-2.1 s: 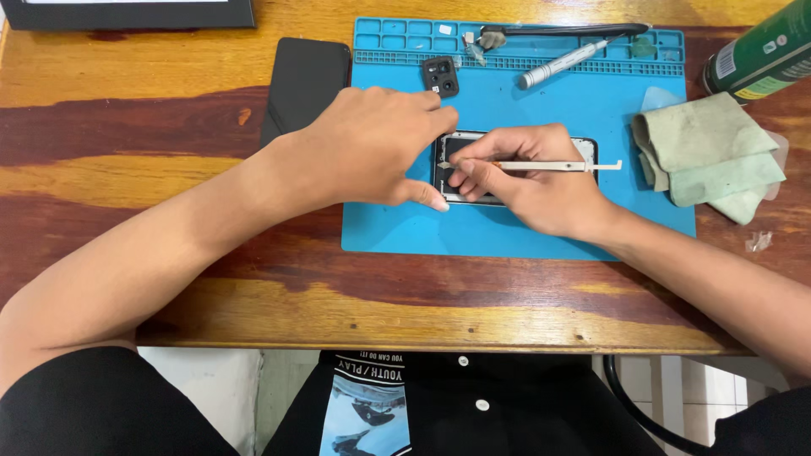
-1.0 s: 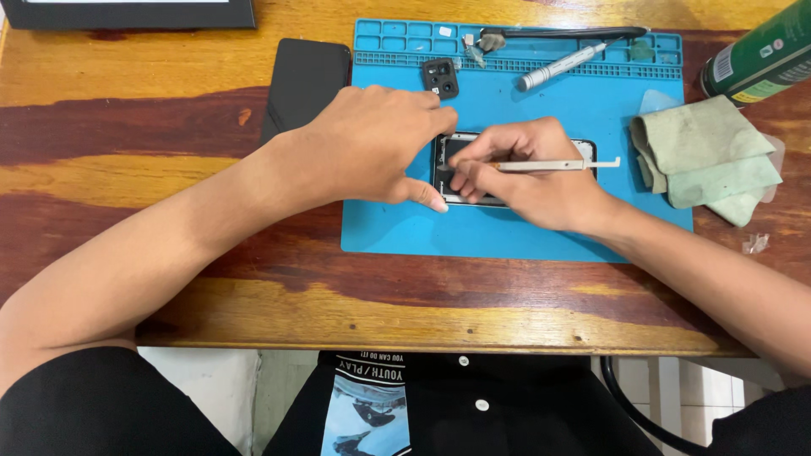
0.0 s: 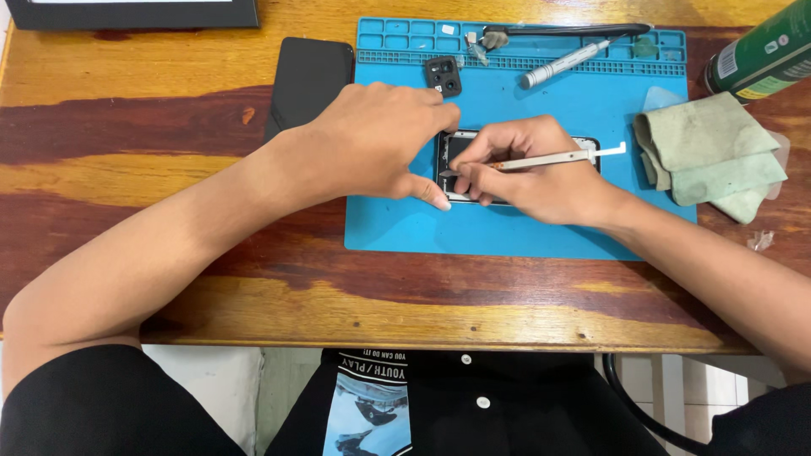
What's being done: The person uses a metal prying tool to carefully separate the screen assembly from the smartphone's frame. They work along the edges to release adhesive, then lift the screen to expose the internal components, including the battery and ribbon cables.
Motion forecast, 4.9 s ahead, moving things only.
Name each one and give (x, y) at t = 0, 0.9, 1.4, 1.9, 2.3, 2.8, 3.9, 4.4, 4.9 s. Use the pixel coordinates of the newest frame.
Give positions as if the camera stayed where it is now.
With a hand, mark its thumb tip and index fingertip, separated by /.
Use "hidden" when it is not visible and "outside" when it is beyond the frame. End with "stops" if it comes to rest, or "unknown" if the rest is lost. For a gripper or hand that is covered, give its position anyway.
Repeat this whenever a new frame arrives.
smartphone frame: (517, 167) (516, 172) (513, 169) (512, 171) (513, 169) (515, 167) (528, 167) (551, 186) (553, 187)
metal prying tool: (535, 161) (546, 150) (524, 172) (535, 186) (533, 182) (535, 181) (610, 120) (649, 111) (654, 128)
left hand: (437, 214)/(431, 133) (428, 173)/(445, 126) (427, 208)/(433, 132) (431, 159)/(437, 132) (423, 166)/(437, 131) (427, 171)/(440, 135) (465, 214)/(461, 121) (531, 256)/(518, 137) (545, 263)/(510, 142)
right hand: (471, 171)/(461, 176) (478, 157)/(468, 161) (470, 176)/(460, 169) (481, 179)/(470, 180) (480, 174)/(468, 167) (481, 172)/(469, 168) (561, 100)/(548, 98) (637, 72)/(589, 103) (573, 110)/(558, 130)

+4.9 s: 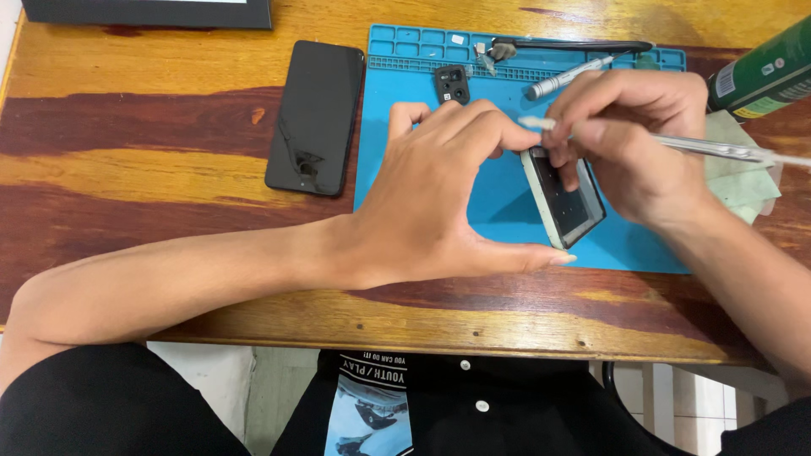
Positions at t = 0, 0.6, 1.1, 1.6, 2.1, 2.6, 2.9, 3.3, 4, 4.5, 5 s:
smartphone frame: (566, 196) (562, 203) (563, 204) (562, 204) (563, 205) (556, 168) (553, 158) (550, 170) stops
metal prying tool: (665, 142) (660, 161) (659, 161) (658, 163) (658, 165) (661, 120) (659, 114) (648, 97) (644, 103) stops
left hand: (556, 272)/(524, 151) (552, 266)/(518, 150) (549, 264)/(519, 150) (553, 267)/(517, 152) (556, 267)/(519, 153) (522, 225)/(524, 113) (520, 208)/(513, 88) (521, 238)/(518, 100) (528, 235)/(509, 105) stops
right hand: (585, 121)/(569, 140) (559, 193)/(567, 169) (558, 190)/(567, 170) (557, 191)/(563, 172) (556, 190)/(563, 174) (577, 98)/(577, 76) (561, 110)/(554, 93) (563, 108)/(566, 106) (552, 125)/(553, 106) stops

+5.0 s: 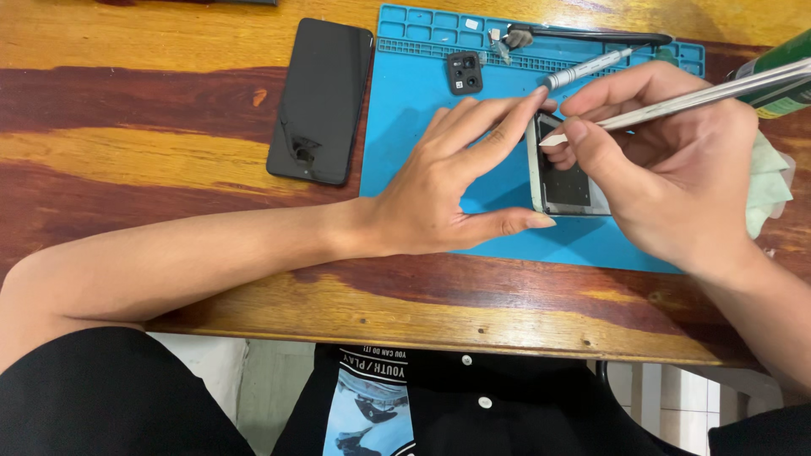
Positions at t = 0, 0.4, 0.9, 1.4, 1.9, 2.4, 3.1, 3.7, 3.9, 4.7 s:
smartphone frame: (568, 174) (567, 178) (565, 177) (571, 151) (572, 147) (525, 147) (522, 151) stops
metal prying tool: (675, 105) (681, 107) (690, 105) (653, 57) (666, 42) (637, 68) (662, 46) (648, 45) (649, 50) (651, 67)
black cleaning brush: (589, 35) (589, 35) (589, 35) (589, 35) (589, 35) (589, 35) (589, 35) (631, 36) (636, 23) (632, 93)
silver precision screwdriver: (585, 70) (585, 70) (585, 70) (588, 72) (591, 74) (593, 76) (631, 81) stops
left hand: (540, 232)/(531, 100) (539, 234)/(531, 108) (541, 228)/(532, 102) (507, 193)/(507, 104) (511, 184)/(520, 91) (448, 189)/(467, 105) (415, 168)/(386, 65) (452, 204)/(445, 98) (451, 200)/(445, 101) (447, 200)/(448, 103)
right hand: (572, 123)/(574, 104) (567, 133)/(571, 110) (572, 135)/(572, 118) (550, 87)/(549, 87) (608, 37)/(581, 47) (591, 90)/(586, 67) (653, 27)/(652, 23) (624, 47)/(623, 37) (633, 33)/(633, 29) (606, 75)/(632, 65)

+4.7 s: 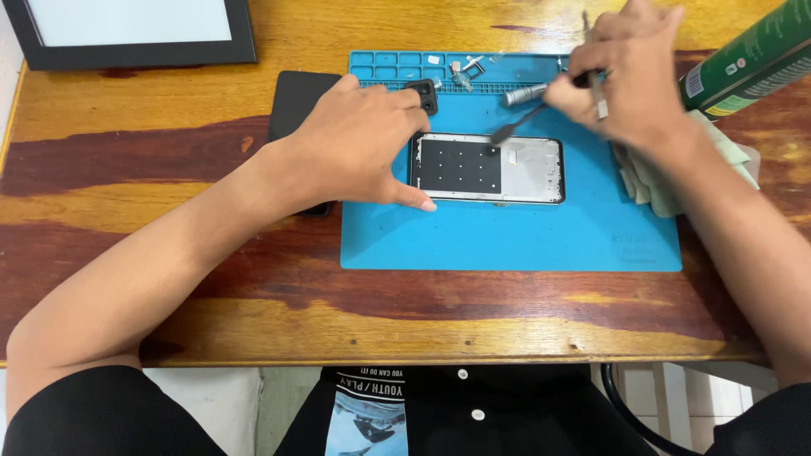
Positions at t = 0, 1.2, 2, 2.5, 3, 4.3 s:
smartphone frame: (487, 168) (486, 167) (486, 169) (484, 167) (486, 168) (505, 154)
metal prying tool: (596, 79) (618, 77) (615, 117) (549, 129) (591, 119) (598, 94)
black cleaning brush: (547, 104) (559, 104) (577, 151) (502, 157) (548, 151) (538, 111)
left hand: (421, 215)/(414, 130) (422, 216)/(411, 131) (423, 217)/(412, 133) (421, 216)/(408, 134) (421, 217)/(408, 135) (428, 181)/(428, 129)
right hand: (557, 90)/(580, 79) (578, 69)/(609, 75) (586, 125)/(592, 117) (504, 128)/(535, 122) (551, 128)/(570, 118) (561, 43)/(570, 83)

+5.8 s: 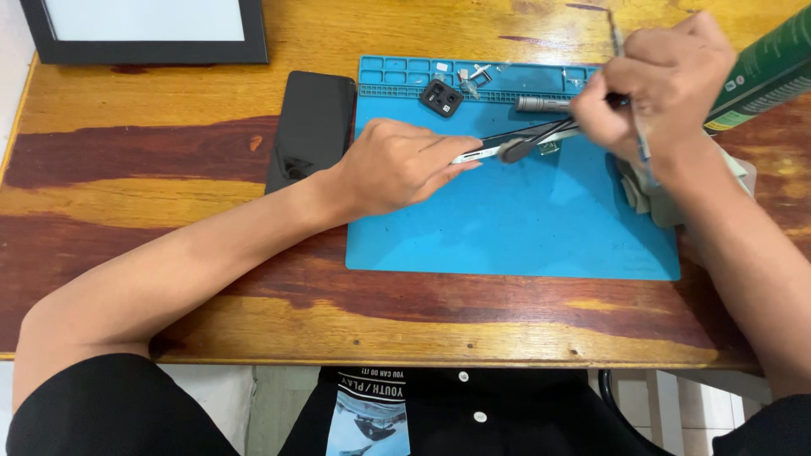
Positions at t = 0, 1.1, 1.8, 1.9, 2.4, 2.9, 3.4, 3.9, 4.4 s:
smartphone frame: (520, 142) (527, 154) (528, 158) (524, 158) (532, 152) (505, 163) (516, 145) stops
metal prying tool: (632, 108) (642, 76) (565, 92) (601, 86) (459, 240) (528, 164) (599, 86) (615, 85) (605, 99)
black cleaning brush: (564, 124) (562, 108) stops
right hand: (601, 81)/(617, 92) (577, 51)/(571, 45) (566, 132)/(544, 68) (567, 104)/(561, 76) (450, 267)/(470, 190) (519, 193)/(515, 190) (586, 87)/(562, 103) (604, 80)/(577, 96) (592, 98)/(571, 111)

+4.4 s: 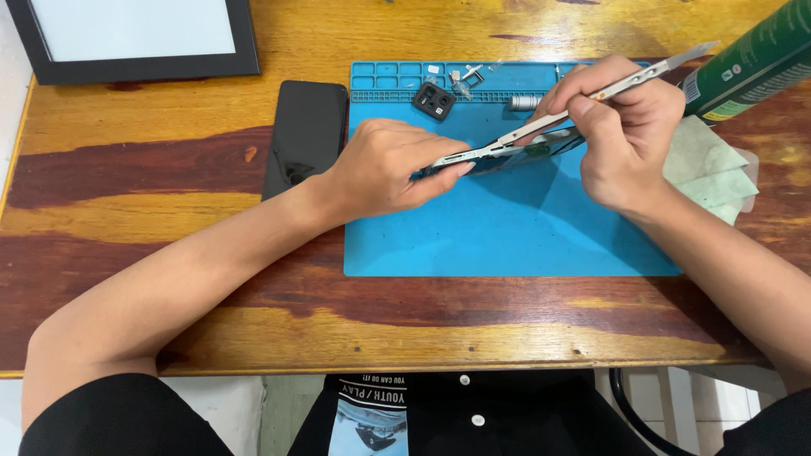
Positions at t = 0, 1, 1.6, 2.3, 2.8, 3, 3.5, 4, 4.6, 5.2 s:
smartphone frame: (509, 149) (510, 149) (513, 156) (496, 153) (493, 156) (493, 155) (492, 161) stops
metal prying tool: (596, 98) (598, 96) (597, 107) (594, 140) stops
right hand: (583, 97)/(563, 111) (584, 92)/(560, 109) (552, 102)/(570, 92) (522, 147)/(504, 128) (526, 157)/(505, 154) (522, 153)/(503, 151) (516, 160)/(499, 158) stops

